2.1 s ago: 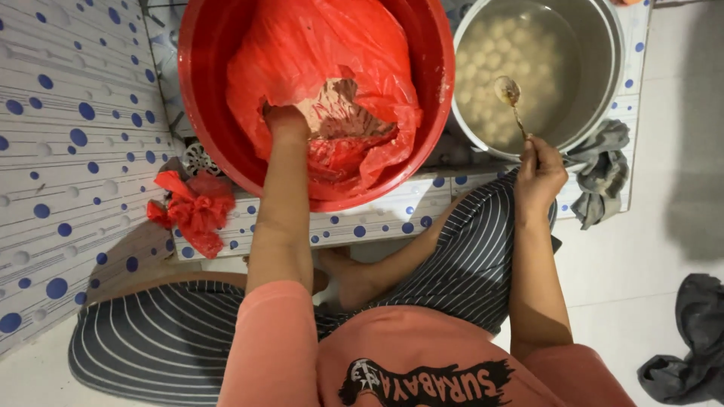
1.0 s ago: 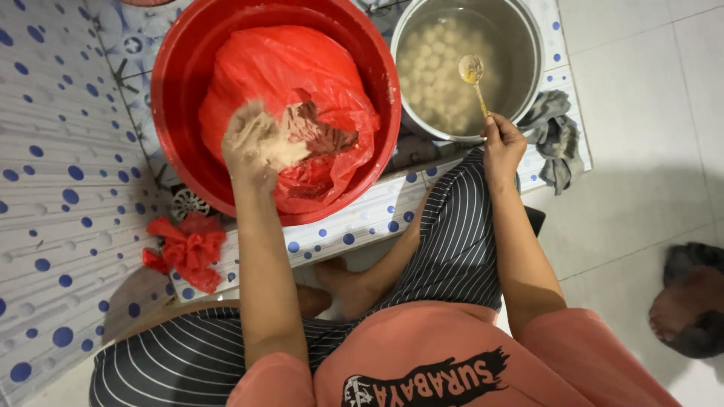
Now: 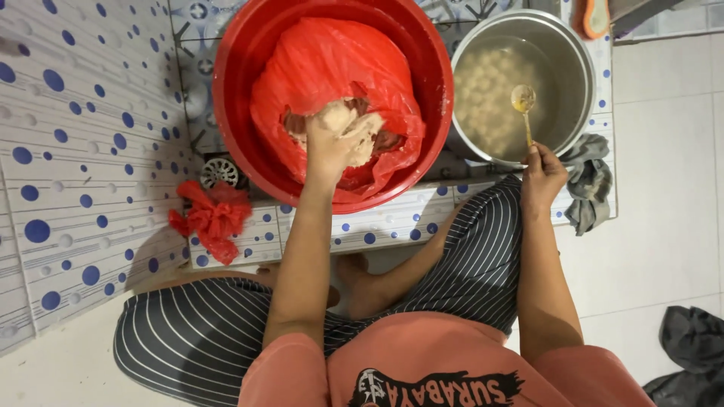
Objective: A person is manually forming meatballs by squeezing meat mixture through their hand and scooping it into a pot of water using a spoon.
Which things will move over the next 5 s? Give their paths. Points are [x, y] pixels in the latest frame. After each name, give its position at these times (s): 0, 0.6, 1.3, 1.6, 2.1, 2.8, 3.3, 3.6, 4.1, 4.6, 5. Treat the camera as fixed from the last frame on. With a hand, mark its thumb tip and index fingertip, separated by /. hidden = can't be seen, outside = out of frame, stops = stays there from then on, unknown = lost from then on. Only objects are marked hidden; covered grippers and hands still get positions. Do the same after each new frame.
gold spoon: [526, 114] [528, 113] [529, 106] [468, 86] [379, 97] [428, 126] [520, 117] [460, 117] [399, 147] [461, 133] [506, 114]
handful of meat mixture: [348, 128] [357, 124] [361, 121] [361, 114] [363, 123] [354, 123] [357, 123] [355, 124] [357, 113] [337, 128] [343, 124]
pale meatball: hidden [345, 117] [350, 113] [351, 112] [352, 111] [412, 114] hidden hidden hidden hidden hidden
left hand: [377, 125]/[358, 118] [379, 118]/[362, 122] [377, 108]/[367, 115] [384, 113]/[373, 94] [389, 121]/[374, 117] [373, 124]/[366, 125] [374, 125]/[364, 124] [373, 112]/[354, 118] [404, 123]/[389, 101] [347, 119]/[339, 117] [358, 105]/[354, 95]
right hand: [534, 146]/[532, 141] [536, 146]/[533, 141] [539, 139]/[536, 135] [496, 122]/[494, 120] [425, 129]/[417, 122] [459, 150]/[456, 146] [539, 138]/[537, 134] [491, 145]/[485, 140] [417, 159]/[411, 156] [481, 159]/[478, 154] [511, 147]/[508, 143]

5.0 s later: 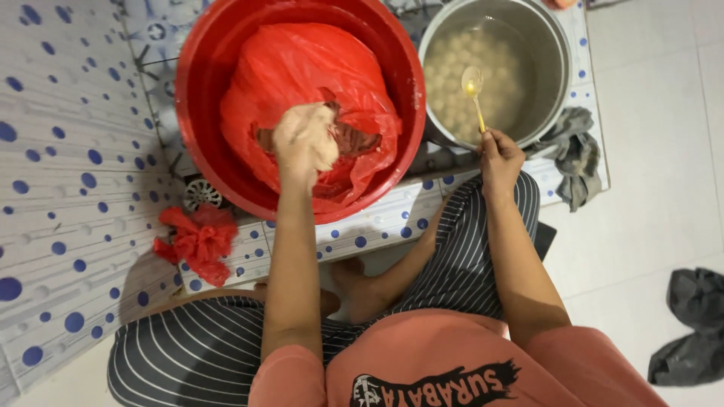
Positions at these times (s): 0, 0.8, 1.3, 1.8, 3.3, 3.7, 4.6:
gold spoon: [476, 99] [476, 98] [475, 96] [477, 97] [340, 121] [419, 114] [372, 153]
handful of meat mixture: [310, 131] [321, 130] [309, 124] [310, 130] [329, 130] stops
pale meatball: hidden hidden hidden hidden [326, 121] [403, 102] hidden
left hand: [320, 111]/[315, 101] [348, 122]/[339, 113] [337, 118]/[327, 101] [320, 113]/[319, 112] [345, 130]/[335, 122] [343, 130]/[337, 132] [320, 91]/[315, 112]
right hand: [485, 132]/[482, 129] [486, 132]/[483, 125] [485, 130]/[482, 126] [487, 132]/[484, 126] [379, 145]/[371, 140] [450, 137]/[444, 134] [399, 167]/[395, 163]

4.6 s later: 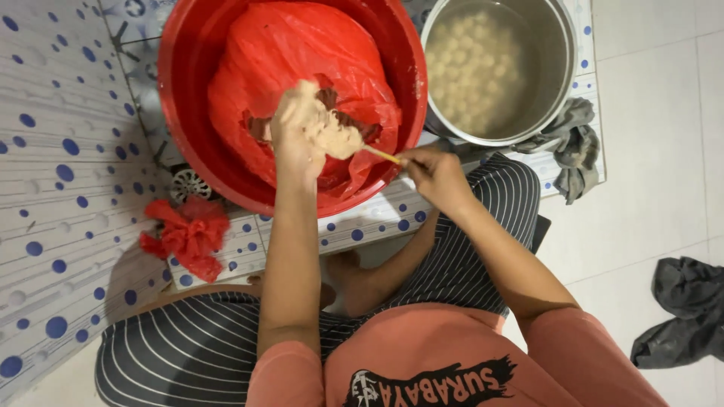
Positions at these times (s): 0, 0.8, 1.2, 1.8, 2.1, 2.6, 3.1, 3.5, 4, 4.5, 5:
gold spoon: [369, 149] [416, 136] [438, 116] [435, 116] [434, 115] [436, 114] [436, 115] [392, 99] [344, 128] [464, 107] [440, 95]
handful of meat mixture: [320, 125] [301, 126] [316, 129] [316, 125] [322, 126] [315, 124] [313, 131] [330, 127] [328, 136] [319, 120] [324, 129]
pale meatball: hidden hidden hidden hidden [313, 119] [311, 118] [318, 119] [322, 119] [325, 121] [448, 91] hidden
left hand: [315, 84]/[309, 107] [315, 105]/[299, 117] [321, 102]/[323, 110] [322, 105]/[326, 96] [327, 121]/[321, 118] [341, 118]/[333, 104] [323, 107]/[323, 109] [358, 123]/[342, 117] [340, 127]/[337, 127] [331, 125]/[329, 125] [348, 112]/[335, 120]
right hand: [397, 165]/[393, 161] [446, 160]/[441, 155] [456, 148]/[452, 144] [454, 146]/[449, 143] [453, 145]/[450, 142] [455, 145]/[450, 142] [455, 147]/[453, 142] [433, 135]/[425, 128] [386, 154]/[375, 148] [488, 126]/[485, 121] [474, 129]/[469, 122]

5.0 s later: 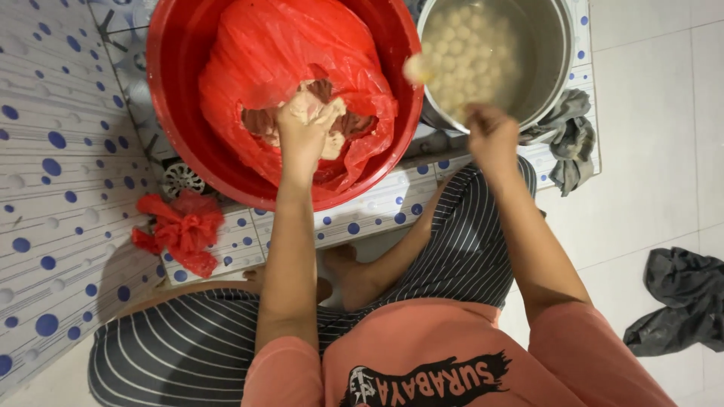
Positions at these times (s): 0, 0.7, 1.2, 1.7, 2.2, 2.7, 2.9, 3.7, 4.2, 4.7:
gold spoon: [436, 85] [365, 146] [428, 109] [426, 106] [427, 105] [427, 104] [427, 105] [369, 98] [342, 123] [459, 95]
handful of meat mixture: [317, 120] [308, 108] [317, 113] [322, 121] [320, 114] [318, 115] [322, 118] [325, 118] [324, 128] [313, 113]
pale meatball: hidden hidden hidden [313, 113] [314, 113] [316, 113] [316, 113] [317, 113] [323, 114] [439, 76]
left hand: [341, 102]/[329, 110] [320, 98]/[314, 94] [328, 102]/[324, 112] [338, 112]/[332, 123] [342, 111]/[336, 97] [341, 105]/[335, 106] [346, 113]/[336, 103] [352, 118]/[339, 108] [331, 118]/[331, 119] [329, 113]/[321, 115]
right hand: [469, 120]/[464, 113] [404, 161]/[396, 155] [447, 139]/[444, 134] [446, 136]/[442, 132] [447, 135]/[442, 132] [447, 134]/[442, 132] [447, 134]/[442, 131] [421, 133]/[410, 125] [385, 148]/[375, 143] [484, 113]/[481, 109]

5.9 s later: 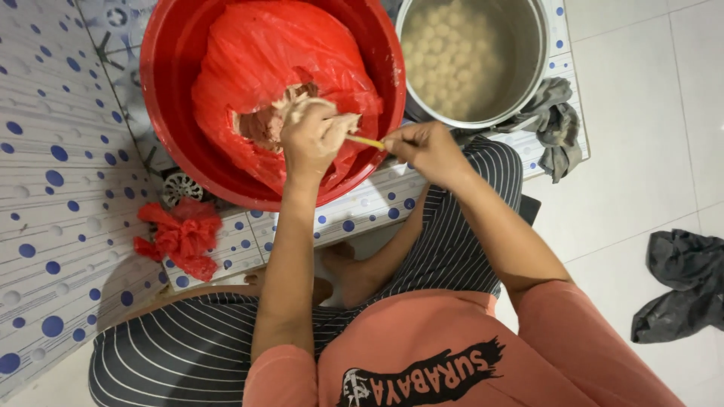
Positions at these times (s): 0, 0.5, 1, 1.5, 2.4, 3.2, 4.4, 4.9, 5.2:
gold spoon: [356, 139] [407, 132] [421, 122] [430, 110] [387, 82] [326, 63] [462, 66] [476, 66] [378, 76]
handful of meat mixture: [319, 118] [306, 107] [284, 54] [258, 13] [282, 98] [288, 96] [290, 119] [289, 113] [285, 109]
pale meatball: hidden hidden hidden hidden hidden [281, 93] [448, 59] hidden hidden
left hand: [352, 113]/[342, 113] [318, 88]/[310, 76] outside/[292, 38] outside [308, 90]/[295, 74] [314, 92]/[303, 79] [308, 122]/[301, 125] [311, 114]/[301, 120] [264, 85]/[286, 100]
right hand: [384, 145]/[378, 148] [434, 151]/[429, 149] [446, 148]/[439, 144] [451, 141]/[444, 135] [415, 110]/[410, 107] [380, 96]/[368, 87] [483, 83]/[480, 81] [499, 81]/[499, 81] [410, 110]/[401, 101]

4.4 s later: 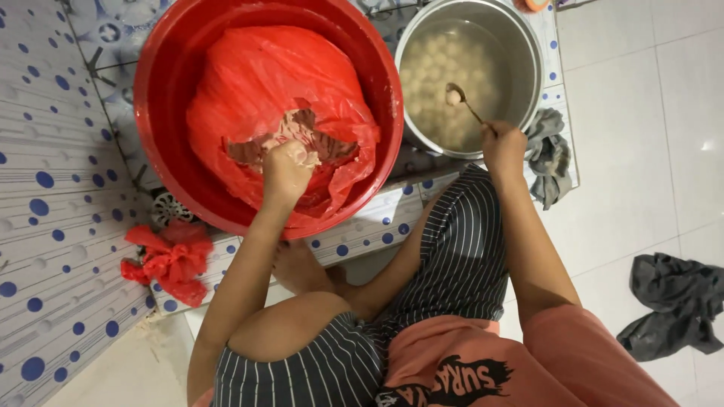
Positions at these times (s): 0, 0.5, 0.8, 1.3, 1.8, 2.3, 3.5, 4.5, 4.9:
gold spoon: [467, 105] [481, 106] [387, 121] [324, 184] [325, 162] [307, 185] [358, 156] [362, 153] [365, 150]
handful of meat mixture: [294, 154] [294, 151] [293, 155] [281, 155] [286, 160] [279, 159] [300, 158] [293, 159] [288, 152]
left hand: [313, 157]/[305, 160] [316, 151]/[307, 157] [273, 131]/[295, 147] [288, 136]/[272, 142] [258, 129]/[276, 129] [247, 137]/[276, 144] [315, 148]/[308, 143] [316, 155]/[292, 152] [317, 155]/[299, 140]
right hand: [488, 123]/[485, 120] [503, 123]/[503, 123] [418, 155]/[409, 147] [352, 204]/[344, 200] [364, 195]/[349, 185] [354, 206]/[340, 197] [381, 187]/[376, 185] [384, 186]/[378, 182] [387, 184]/[381, 181]

